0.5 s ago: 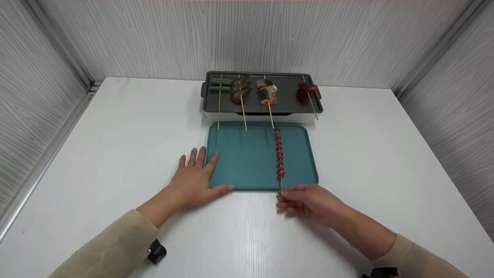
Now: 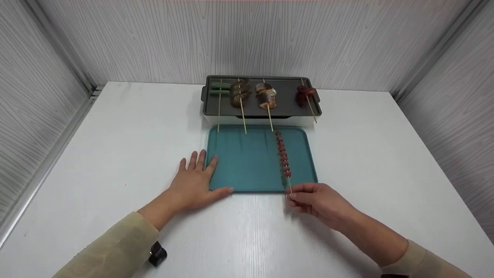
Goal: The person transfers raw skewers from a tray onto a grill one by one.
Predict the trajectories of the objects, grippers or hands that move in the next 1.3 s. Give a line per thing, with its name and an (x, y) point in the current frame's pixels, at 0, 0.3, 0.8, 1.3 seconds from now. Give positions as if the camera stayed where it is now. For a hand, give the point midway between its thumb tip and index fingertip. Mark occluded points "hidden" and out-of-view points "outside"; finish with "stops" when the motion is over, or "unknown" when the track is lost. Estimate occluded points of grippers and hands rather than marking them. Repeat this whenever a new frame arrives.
red sausage skewer: (285, 161) (289, 158) (298, 148) (298, 114)
right hand: (285, 189) (291, 187) (300, 182) (298, 143)

